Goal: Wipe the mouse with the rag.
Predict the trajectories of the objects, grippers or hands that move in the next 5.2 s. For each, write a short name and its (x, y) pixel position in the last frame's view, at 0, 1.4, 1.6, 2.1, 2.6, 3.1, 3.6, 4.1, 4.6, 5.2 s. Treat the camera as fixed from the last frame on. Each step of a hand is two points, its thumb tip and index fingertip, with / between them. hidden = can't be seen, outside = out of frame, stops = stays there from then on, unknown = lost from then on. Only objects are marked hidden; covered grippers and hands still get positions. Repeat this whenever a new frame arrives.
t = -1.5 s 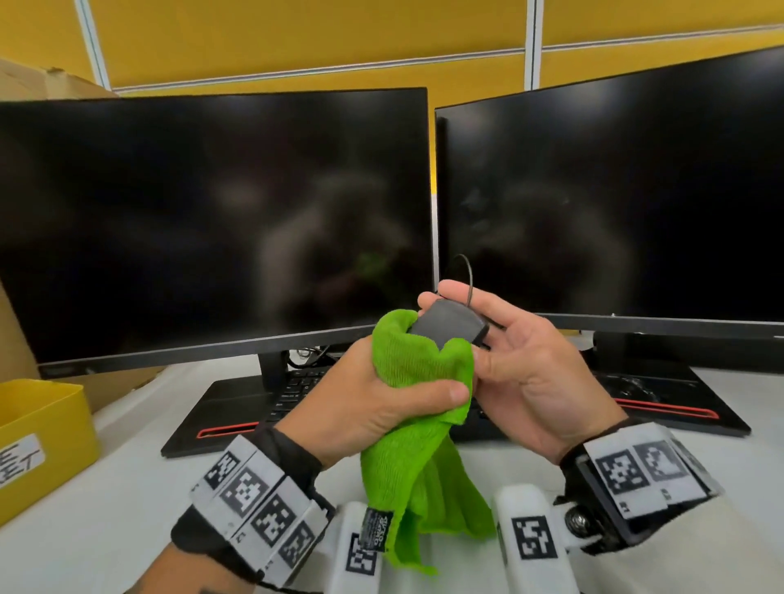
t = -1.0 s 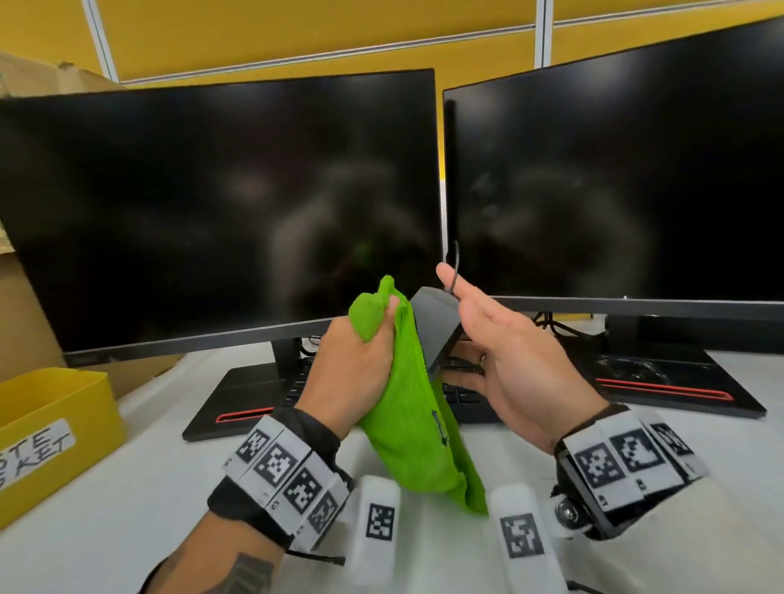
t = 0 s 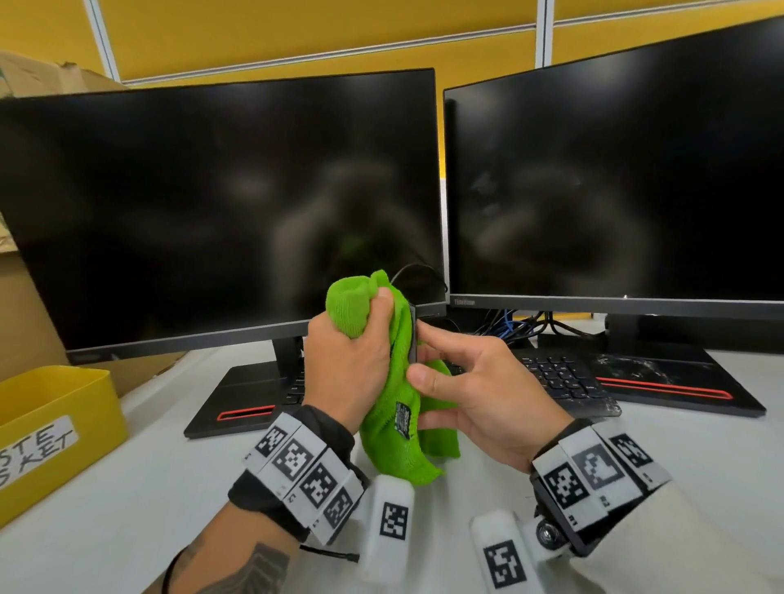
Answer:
black wired mouse: (413, 340) (441, 336) (446, 331) (458, 352) (451, 337) (421, 341) (395, 337) (421, 346) (423, 367) (423, 368)
green rag: (394, 380) (425, 382) (426, 366) (412, 361) (415, 407) (455, 420) (481, 382) (460, 376) (446, 398) (445, 407)
left hand: (387, 289)/(381, 335) (395, 320)/(421, 314) (411, 326)/(434, 310) (410, 326)/(437, 311) (423, 324)/(431, 342) (452, 353)/(448, 326) (423, 340)/(423, 335) (402, 291)/(451, 315) (421, 315)/(447, 301) (436, 318)/(453, 299)
right hand: (407, 373)/(390, 335) (435, 361)/(433, 315) (432, 357)/(434, 307) (455, 340)/(450, 302) (461, 328)/(451, 294) (458, 323)/(445, 310) (510, 316)/(491, 315) (483, 316)/(461, 311) (441, 319)/(441, 319) (445, 328)/(460, 343)

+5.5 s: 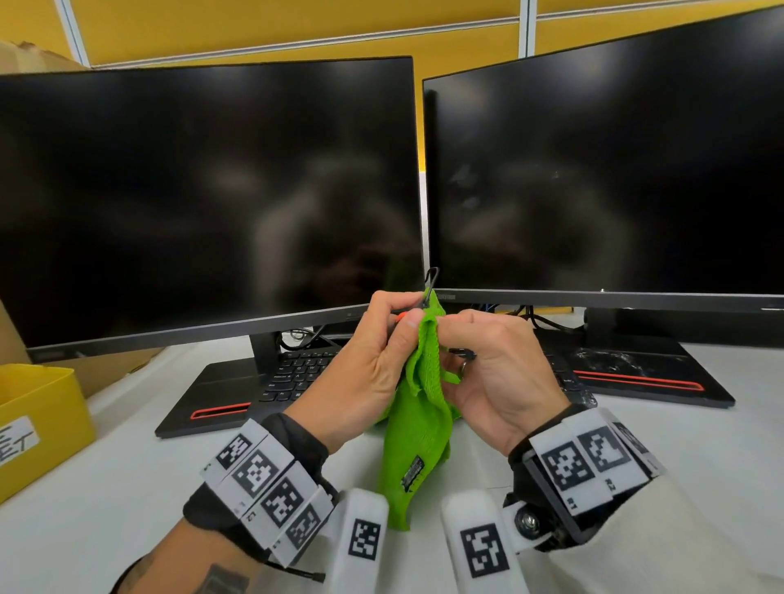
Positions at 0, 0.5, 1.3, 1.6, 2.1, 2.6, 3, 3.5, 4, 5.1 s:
black wired mouse: (399, 363) (399, 364) (399, 366) (407, 366) (397, 366) (402, 363) (416, 349) (407, 353) (415, 352) (421, 358)
green rag: (419, 410) (419, 407) (420, 410) (421, 414) (410, 415) (413, 413) (430, 420) (447, 414) (440, 408) (446, 409)
left hand: (413, 317)/(431, 305) (405, 304)/(431, 311) (411, 294)/(437, 303) (420, 307)/(442, 310) (406, 306)/(432, 311) (410, 302)/(436, 311) (415, 303)/(446, 325) (379, 278)/(434, 293) (391, 297)/(430, 281) (402, 300)/(436, 288)
right hand: (418, 338)/(422, 332) (416, 325)/(422, 332) (416, 317)/(433, 340) (426, 335)/(457, 344) (415, 337)/(436, 347) (415, 339)/(434, 344) (434, 333)/(429, 319) (425, 306)/(412, 305) (435, 303)/(423, 299) (450, 309)/(431, 296)

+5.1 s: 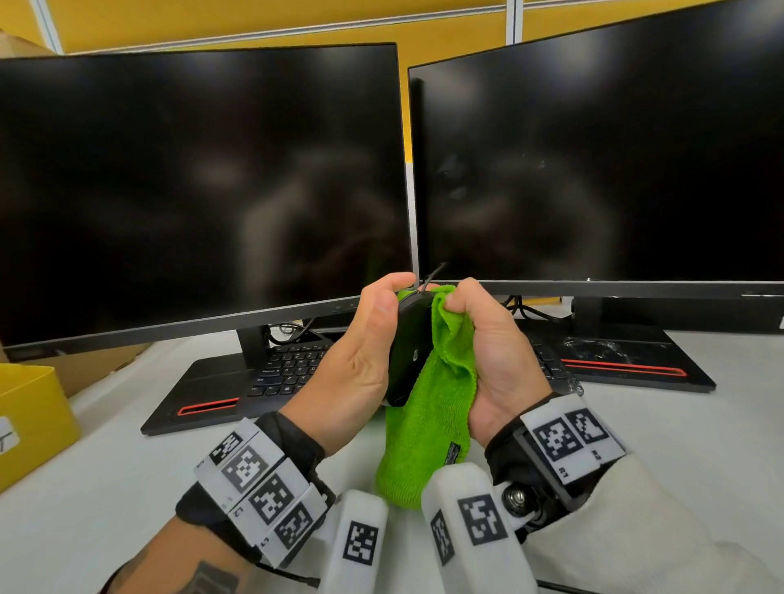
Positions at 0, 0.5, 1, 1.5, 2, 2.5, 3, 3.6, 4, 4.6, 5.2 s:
black wired mouse: (408, 348) (403, 349) (383, 344) (402, 352) (360, 333) (378, 309) (378, 299) (378, 326) (392, 305) stops
green rag: (434, 398) (436, 399) (427, 363) (442, 367) (407, 375) (402, 389) (400, 391) (412, 392) stops
left hand: (388, 290)/(423, 278) (378, 285)/(420, 284) (366, 291)/(417, 301) (380, 298)/(413, 324) (338, 286)/(401, 299) (348, 290)/(412, 313) (343, 286)/(408, 313) (346, 285)/(410, 302) (364, 290)/(422, 316) (357, 287)/(420, 303) (360, 289)/(422, 306)
right hand: (437, 299)/(417, 286) (421, 298)/(394, 290) (419, 267)/(400, 244) (431, 283)/(414, 276) (405, 332)/(393, 272) (379, 343)/(396, 325) (373, 349)/(399, 327) (391, 356)/(402, 332) (370, 374)/(411, 341) (384, 366)/(398, 322) (383, 366)/(401, 322)

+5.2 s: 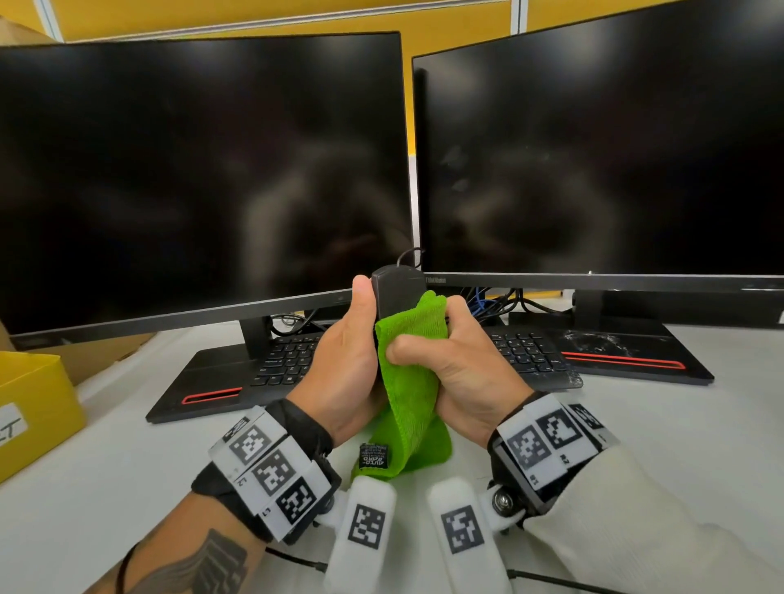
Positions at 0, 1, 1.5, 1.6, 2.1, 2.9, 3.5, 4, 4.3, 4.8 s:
black wired mouse: (397, 296) (384, 322) (390, 326) (387, 323) (381, 323) (395, 325) (397, 316) (382, 322) (373, 316) (351, 300)
green rag: (410, 385) (423, 384) (430, 387) (429, 383) (426, 384) (426, 387) (435, 386) (432, 390) (431, 355) (404, 354)
left hand: (363, 280)/(424, 297) (346, 277)/(409, 292) (350, 280)/(412, 295) (347, 277)/(411, 294) (345, 277)/(406, 292) (372, 273)/(402, 265) (377, 273)/(412, 262) (360, 274)/(387, 255) (334, 265)/(386, 282) (303, 271)/(368, 279)
right hand: (385, 356)/(403, 314) (407, 348)/(393, 323) (406, 344)/(405, 325) (410, 346)/(406, 320) (407, 344)/(406, 319) (398, 348)/(410, 317) (408, 334)/(410, 309) (403, 361)/(416, 317) (451, 281)/(433, 283) (418, 300)/(384, 276)

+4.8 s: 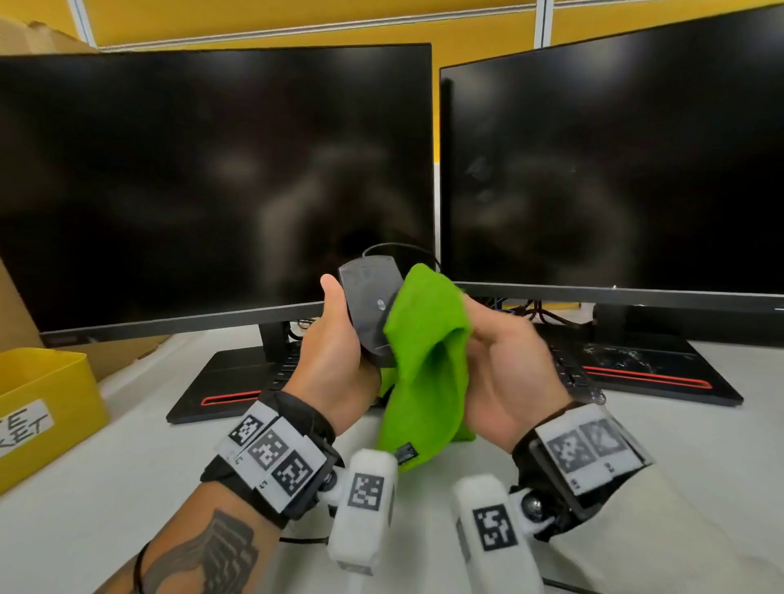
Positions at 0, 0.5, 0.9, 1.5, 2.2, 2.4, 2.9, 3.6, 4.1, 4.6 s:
black wired mouse: (372, 307) (387, 313) (399, 308) (483, 354) (503, 338) (502, 338) (500, 340) (498, 343) (469, 322) (470, 358)
green rag: (426, 365) (432, 393) (454, 373) (446, 395) (463, 390) (450, 386) (454, 350) (489, 343) (461, 377) (461, 366)
left hand: (326, 278)/(390, 287) (345, 276)/(420, 296) (368, 266)/(408, 280) (420, 295)/(425, 280) (443, 352)/(467, 342) (471, 337)/(450, 325) (447, 303)/(420, 296) (495, 290)/(484, 293) (455, 267)/(457, 295) (478, 277)/(472, 306)
right hand: (442, 311)/(407, 285) (425, 335)/(422, 324) (461, 298)/(414, 300) (494, 276)/(443, 303) (535, 283)/(460, 305) (492, 284)/(431, 296) (490, 291)/(430, 292) (534, 274)/(485, 281) (477, 298)/(466, 293) (487, 289)/(472, 293)

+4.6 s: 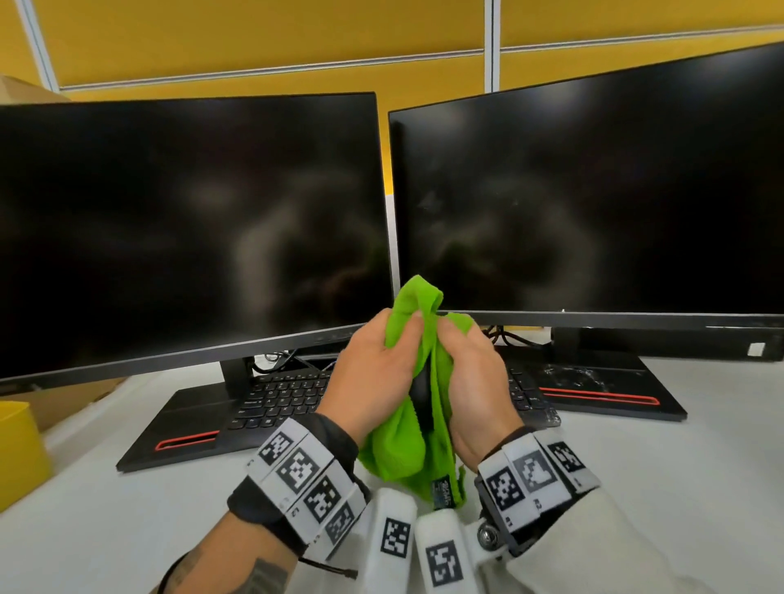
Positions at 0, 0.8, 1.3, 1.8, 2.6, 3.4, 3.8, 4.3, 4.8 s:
black wired mouse: (423, 389) (427, 381) (418, 365) (419, 404) (431, 388) (408, 314) (416, 305) (426, 290) (447, 290)
green rag: (414, 398) (428, 394) (420, 393) (429, 394) (430, 391) (397, 387) (403, 390) (409, 386) (425, 395)
left hand: (424, 311)/(424, 338) (419, 308)/(424, 316) (411, 308)/(401, 324) (448, 351)/(424, 341) (441, 327)/(415, 340) (371, 298)/(375, 360) (388, 309)/(399, 298) (411, 355)/(397, 344) (394, 360)/(394, 305)
right hand: (438, 320)/(423, 325) (444, 317)/(437, 313) (436, 318)/(419, 312) (444, 322)/(431, 327) (461, 297)/(429, 316) (408, 309)/(397, 310) (397, 339)/(401, 328) (410, 364)/(401, 309) (440, 337)/(433, 307)

